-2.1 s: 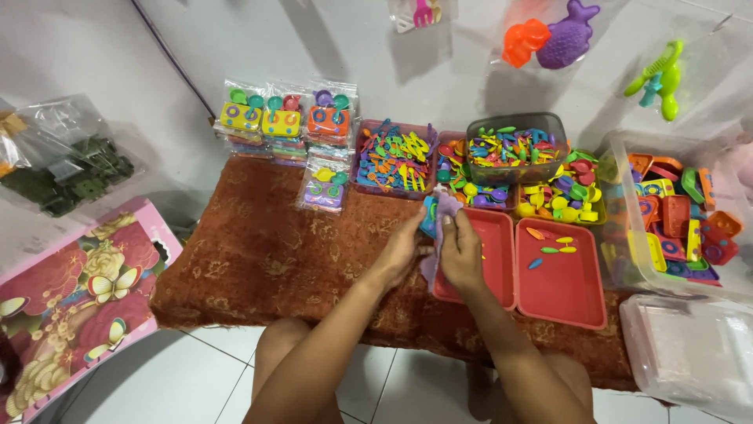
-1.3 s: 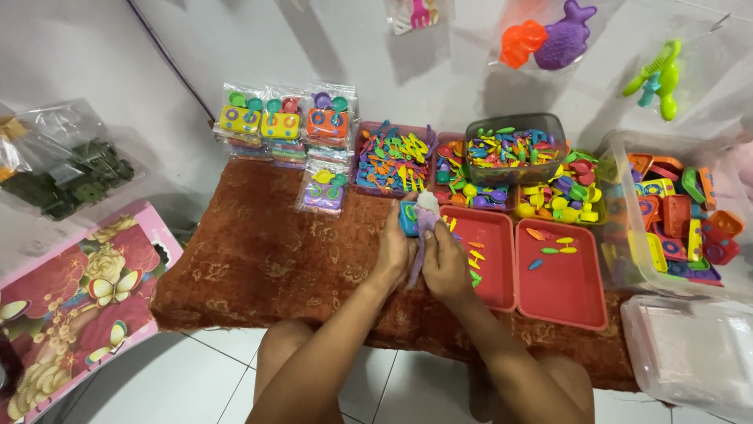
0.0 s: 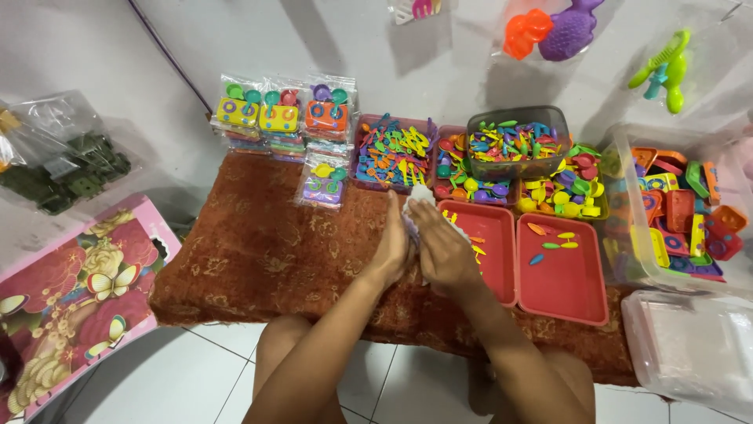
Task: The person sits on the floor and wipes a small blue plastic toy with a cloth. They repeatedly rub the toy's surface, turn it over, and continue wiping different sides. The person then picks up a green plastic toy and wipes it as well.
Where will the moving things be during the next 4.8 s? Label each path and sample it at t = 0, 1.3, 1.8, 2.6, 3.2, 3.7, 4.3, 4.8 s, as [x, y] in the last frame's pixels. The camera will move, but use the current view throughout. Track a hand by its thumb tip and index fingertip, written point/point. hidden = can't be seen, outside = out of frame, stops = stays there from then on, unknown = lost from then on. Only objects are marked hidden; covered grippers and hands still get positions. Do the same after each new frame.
blue toy stove: hidden [418, 229] [415, 229] [416, 231] [408, 206] [392, 201] [405, 208] [418, 220]
purple and white cloth: [418, 210] [424, 201] [427, 202] [422, 202] [426, 206] [408, 215] [427, 204] [436, 208]
left hand: [387, 191]/[427, 201] [405, 193]/[416, 190] [407, 199]/[422, 198] [404, 194]/[417, 205] [396, 195]/[405, 196] [374, 197]/[383, 180] [388, 193]/[403, 186] [406, 197]/[411, 206]
right hand: [423, 231]/[407, 213] [422, 227]/[412, 198] [426, 225]/[420, 195] [422, 226]/[408, 201] [429, 221]/[425, 192] [407, 243]/[402, 212] [430, 223]/[423, 196] [444, 217]/[435, 193]

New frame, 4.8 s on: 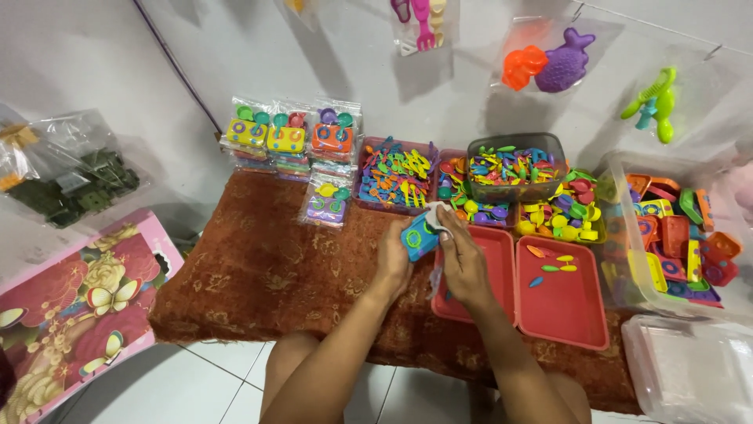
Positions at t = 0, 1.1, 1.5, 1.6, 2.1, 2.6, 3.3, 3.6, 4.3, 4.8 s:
blue toy stove: [419, 237] [416, 256] [398, 225] [398, 226] [398, 227] [401, 224] [410, 224] [413, 231] [419, 249] [405, 237]
purple and white cloth: [437, 226] [426, 230] [411, 241] [410, 240] [416, 233] [441, 244] [430, 254] [440, 252] [422, 225] [416, 224]
left hand: [407, 215]/[412, 223] [402, 207]/[412, 213] [380, 195]/[413, 215] [373, 194]/[404, 213] [361, 197]/[407, 202] [363, 198]/[402, 196] [396, 213]/[416, 201] [412, 215]/[426, 202] [398, 197]/[402, 200] [374, 198]/[413, 211]
right hand: [444, 234]/[435, 211] [421, 249]/[410, 223] [417, 266]/[403, 236] [421, 264]/[401, 235] [419, 255]/[407, 234] [461, 229]/[448, 225] [446, 236]/[432, 249] [457, 229]/[447, 238] [430, 241]/[421, 230] [420, 242]/[412, 226]

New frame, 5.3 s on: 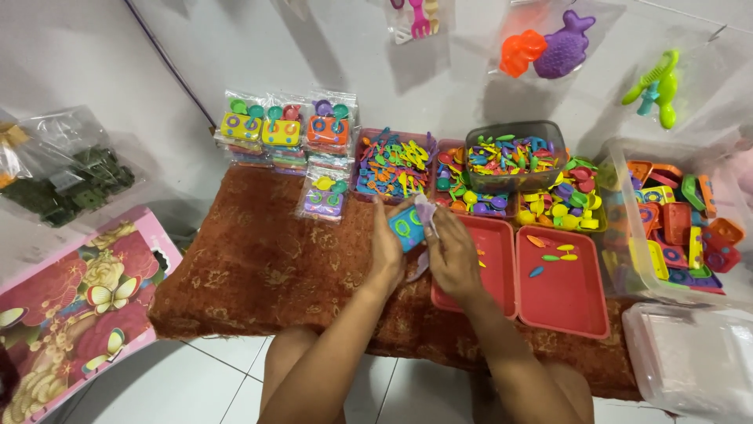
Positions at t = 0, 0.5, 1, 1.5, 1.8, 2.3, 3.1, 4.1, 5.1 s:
blue toy stove: [407, 228] [399, 223] [419, 241] [418, 256] [417, 273] stops
purple and white cloth: [425, 218] [414, 219] [486, 215] [441, 247] [445, 252] [446, 248] [438, 245] [452, 223] [435, 226]
left hand: [370, 198]/[412, 199] [366, 196]/[401, 194] [415, 235]/[408, 222] [404, 200]/[440, 209] [439, 223]/[450, 230] [433, 212]/[446, 221] [421, 206]/[425, 221] [438, 208]/[437, 197] [427, 208]/[432, 210]
right hand: [428, 230]/[425, 215] [416, 241]/[411, 214] [509, 201]/[493, 206] [463, 211]/[455, 213] [557, 202]/[562, 200] [578, 218]/[581, 212] [463, 240]/[463, 236] [459, 226]/[455, 223] [438, 233]/[435, 228]

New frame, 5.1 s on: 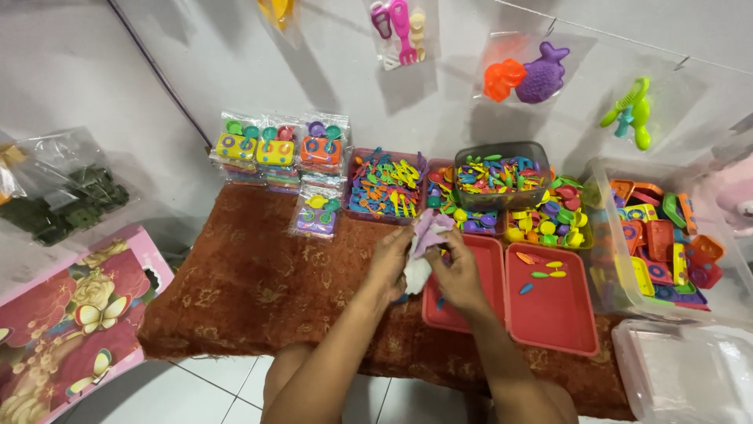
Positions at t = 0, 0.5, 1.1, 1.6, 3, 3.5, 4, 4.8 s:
purple and white cloth: [425, 244] [429, 243] [445, 228] [432, 238] [431, 244] [427, 236] [446, 246] [446, 244]
small yellow toy pan: hidden [423, 236] [443, 224] [431, 226] hidden [433, 226] [436, 226] [440, 226]
left hand: [417, 226]/[422, 228] [412, 225]/[418, 226] [437, 235]/[436, 224] [426, 229]/[429, 227] [427, 224]/[428, 240] [433, 233]/[429, 224] [440, 259]/[442, 231] [430, 250]/[432, 224]
right hand: [427, 251]/[424, 246] [430, 246]/[428, 232] [434, 249]/[442, 237] [438, 246]/[436, 242] [431, 246]/[436, 250] [437, 246]/[435, 246] [446, 240]/[448, 248] [444, 241]/[442, 241]

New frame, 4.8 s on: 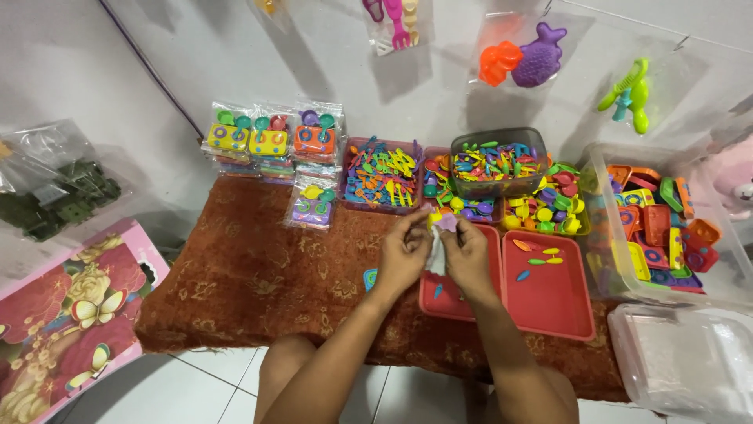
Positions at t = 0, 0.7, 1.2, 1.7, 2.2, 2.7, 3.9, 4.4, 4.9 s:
purple and white cloth: [441, 236] [439, 239] [434, 235] [437, 222] [438, 239] [441, 234] [431, 250] [452, 248] [420, 260]
small yellow toy pan: [435, 218] [432, 225] [429, 229] [429, 222] [414, 220] [433, 239] [411, 224] [396, 248] hidden
left hand: [426, 242]/[427, 215] [432, 254]/[438, 226] [429, 244]/[436, 220] [429, 231]/[423, 213] [407, 219]/[407, 208] [438, 249]/[439, 228] [404, 221]/[416, 208] [389, 246]/[391, 244] [388, 230]/[406, 229]
right hand: [439, 233]/[437, 233] [438, 229]/[440, 242] [435, 232]/[436, 235] [442, 227]/[445, 222] [457, 226]/[460, 217] [445, 231]/[455, 220] [453, 234]/[449, 217] [455, 242]/[456, 225] [471, 219]/[476, 204]

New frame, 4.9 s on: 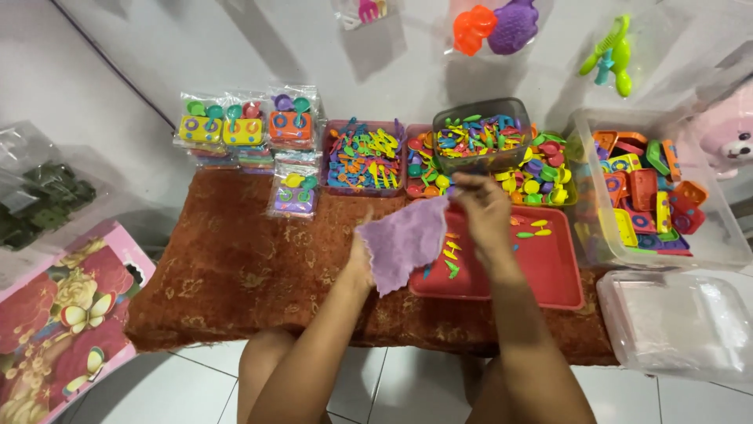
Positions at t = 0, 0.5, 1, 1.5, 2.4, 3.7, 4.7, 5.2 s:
purple and white cloth: [404, 240] [375, 228] [375, 221] [380, 219] [415, 211] [405, 228] stops
small green toy pan: hidden hidden hidden [427, 182] [400, 202] hidden hidden hidden
left hand: [371, 212]/[388, 210] [352, 211]/[364, 207] [349, 209]/[364, 205] [359, 200]/[368, 201] [384, 196]/[390, 207] [403, 211]/[398, 202] [401, 207]/[399, 200] [406, 213]/[401, 203]
right hand: [453, 195]/[457, 179] [445, 189]/[442, 186] [431, 186]/[432, 184] [425, 171]/[424, 166] [429, 202]/[428, 195] [416, 217]/[412, 199] [422, 214]/[415, 197] [427, 217]/[416, 197]

